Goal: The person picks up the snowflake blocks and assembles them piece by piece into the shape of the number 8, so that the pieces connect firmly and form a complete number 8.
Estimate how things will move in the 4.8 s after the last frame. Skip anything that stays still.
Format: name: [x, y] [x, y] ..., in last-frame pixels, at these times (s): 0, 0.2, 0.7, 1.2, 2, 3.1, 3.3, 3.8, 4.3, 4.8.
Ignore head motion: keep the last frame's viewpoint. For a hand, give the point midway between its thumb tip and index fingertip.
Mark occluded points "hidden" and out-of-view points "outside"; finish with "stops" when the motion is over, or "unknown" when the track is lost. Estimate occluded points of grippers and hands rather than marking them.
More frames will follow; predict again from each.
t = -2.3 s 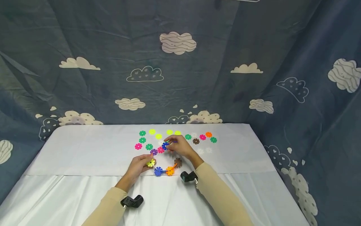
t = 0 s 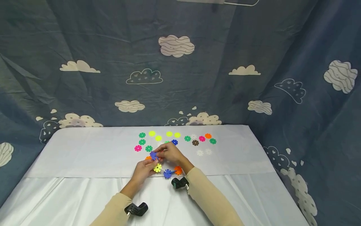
blue snowflake block: [153, 155] [154, 155] [154, 161] [154, 161] [154, 161] [154, 160] [154, 161] [154, 162] [154, 165] [153, 166]
white snowflake block: [200, 153] [200, 153] [200, 152] [200, 152] [165, 150] [156, 154] [156, 154] [155, 155] [154, 157] hidden
right hand: [161, 153] [161, 156] [176, 148] [204, 151] [170, 151] [161, 152] [160, 152] [160, 153] [158, 154] [183, 142]

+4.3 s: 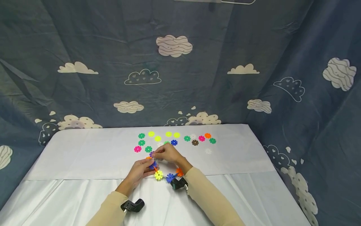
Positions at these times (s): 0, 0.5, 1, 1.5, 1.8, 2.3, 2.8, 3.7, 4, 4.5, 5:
white snowflake block: [153, 158] hidden hidden hidden hidden hidden hidden hidden [155, 163] stops
white snowflake block: [209, 151] [209, 151] [209, 151] [192, 145] [166, 147] [156, 153] [155, 155] [152, 156] [153, 156] [155, 159] [156, 159]
right hand: [158, 154] [183, 142] [213, 150] [197, 143] [172, 144] [161, 151] [160, 152] [158, 153] [161, 154] [187, 140] [200, 142]

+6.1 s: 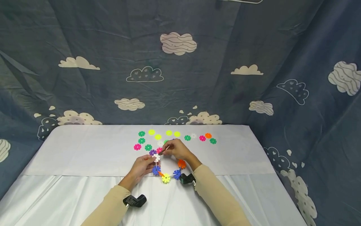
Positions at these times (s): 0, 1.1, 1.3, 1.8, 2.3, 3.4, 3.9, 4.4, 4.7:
blue snowflake block: [156, 170] [156, 175] [156, 175] stops
white snowflake block: [156, 164] [156, 168] [156, 168] [155, 168] [156, 169] stops
white snowflake block: [156, 158] [157, 162] [157, 163] [155, 163] [155, 164] stops
brown snowflake block: [162, 152] [161, 155] [161, 156] [158, 158] [158, 158] stops
pink snowflake block: [202, 138] [202, 138] [202, 138] [202, 137] [202, 139] [166, 150] [161, 152] stops
right hand: [168, 152] [166, 155] [169, 152] [207, 137] [206, 139] [171, 147] [166, 150] [164, 152] [164, 152]

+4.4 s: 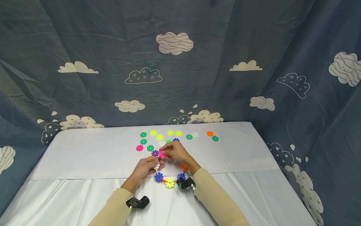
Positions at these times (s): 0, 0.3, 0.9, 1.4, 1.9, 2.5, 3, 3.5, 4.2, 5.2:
white snowflake block: [157, 166] [157, 167] [154, 170] [154, 170] [154, 170] [154, 170] [154, 170] [154, 171] [153, 173] [153, 174]
brown snowflake block: [159, 160] [159, 161] [156, 164] hidden hidden hidden hidden hidden [153, 167] [153, 167]
pink snowflake block: [162, 154] [162, 155] [160, 159] [159, 158] [159, 158] [159, 159] [159, 159] [159, 160] [157, 163] [156, 163]
green snowflake block: [215, 138] [215, 138] [215, 138] [215, 138] [213, 139] [171, 152] [165, 155] [163, 156] [161, 158] [160, 157]
right hand: [166, 152] [166, 152] [179, 144] [219, 137] [218, 139] [179, 151] [172, 154] [169, 155] [183, 144] [211, 135]

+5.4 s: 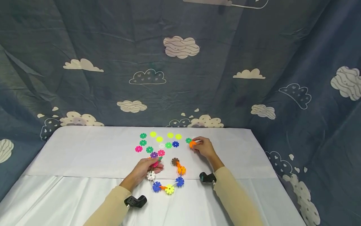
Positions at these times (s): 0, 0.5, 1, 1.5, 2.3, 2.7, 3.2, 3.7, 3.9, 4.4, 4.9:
white snowflake block: [151, 176] [151, 176] [151, 175] [151, 176] [150, 180] [149, 182] stops
brown snowflake block: [152, 169] [152, 169] [151, 169] [151, 171] [151, 173] [149, 176] stops
green snowflake block: [160, 159] [160, 159] [159, 159] [159, 159] [157, 163] [155, 164] stops
orange snowflake block: [193, 144] [167, 155] [165, 155] [163, 156] [161, 158] [159, 160] stops
green snowflake block: [188, 141] [188, 141] [188, 141] [188, 141] [188, 141] [189, 140] [189, 140] [188, 144] [184, 147] [165, 158] [164, 160]
right hand: [198, 143] [172, 153] [170, 152] [169, 153] [166, 156] [183, 143] [194, 140] [194, 143] [190, 146] [173, 157] [171, 159]

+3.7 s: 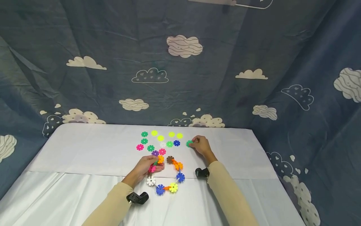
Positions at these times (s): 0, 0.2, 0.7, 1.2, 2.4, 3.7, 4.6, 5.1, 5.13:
orange snowflake block: [161, 159] [160, 159] [161, 159] [161, 160] [158, 163] [157, 163] [156, 164] [152, 159] [152, 159]
green snowflake block: [190, 143] [186, 146] [167, 157] [166, 158] [162, 159] [161, 159] [160, 159] stops
white snowflake block: [196, 138] [196, 138] [196, 138] [196, 138] [196, 139] [168, 155] [164, 157] stops
right hand: [195, 143] [191, 145] [174, 156] [172, 158] [201, 140] [174, 152] [171, 152] [174, 159] [174, 160]

